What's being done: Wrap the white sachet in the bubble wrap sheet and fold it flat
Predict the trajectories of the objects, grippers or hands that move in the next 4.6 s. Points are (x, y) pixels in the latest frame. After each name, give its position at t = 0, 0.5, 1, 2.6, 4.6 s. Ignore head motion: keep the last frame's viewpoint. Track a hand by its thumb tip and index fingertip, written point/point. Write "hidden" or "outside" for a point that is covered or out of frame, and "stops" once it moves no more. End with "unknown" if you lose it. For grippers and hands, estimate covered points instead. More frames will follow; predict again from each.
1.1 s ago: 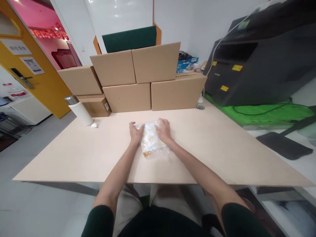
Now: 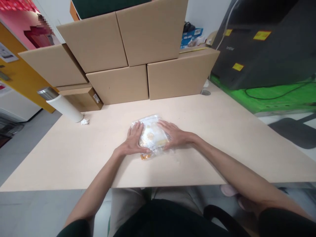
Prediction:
white sachet: (153, 135) (151, 133) (150, 132) (139, 136) (121, 142)
clear bubble wrap sheet: (154, 139) (154, 138) (154, 138) (148, 132) (151, 134)
left hand: (151, 151)/(144, 124) (150, 150)/(142, 125) (159, 146)/(163, 139) (116, 155)/(105, 147) (109, 146)/(108, 146)
right hand: (162, 149)/(155, 123) (161, 138)/(159, 119) (166, 130)/(163, 122) (170, 129)/(173, 123) (142, 147)/(143, 135)

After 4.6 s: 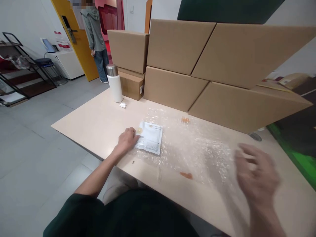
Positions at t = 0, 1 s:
right hand: (177, 156)/(179, 144) (179, 148)/(174, 147)

